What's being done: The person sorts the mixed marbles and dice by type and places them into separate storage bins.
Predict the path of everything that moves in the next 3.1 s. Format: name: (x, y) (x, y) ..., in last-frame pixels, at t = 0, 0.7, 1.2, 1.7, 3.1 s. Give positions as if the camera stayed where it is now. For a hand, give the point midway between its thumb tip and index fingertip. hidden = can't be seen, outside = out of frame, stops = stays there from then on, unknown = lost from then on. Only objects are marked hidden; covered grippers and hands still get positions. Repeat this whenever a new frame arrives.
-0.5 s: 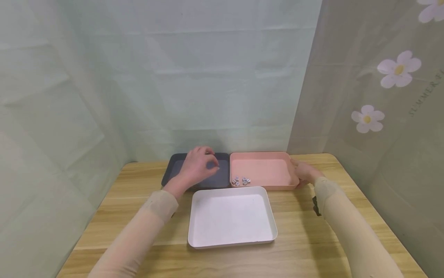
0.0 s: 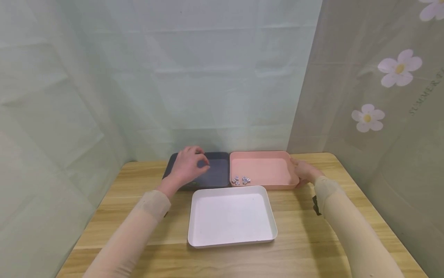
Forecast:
left hand: (200, 167) (189, 169) (185, 173) (191, 178) (196, 176)

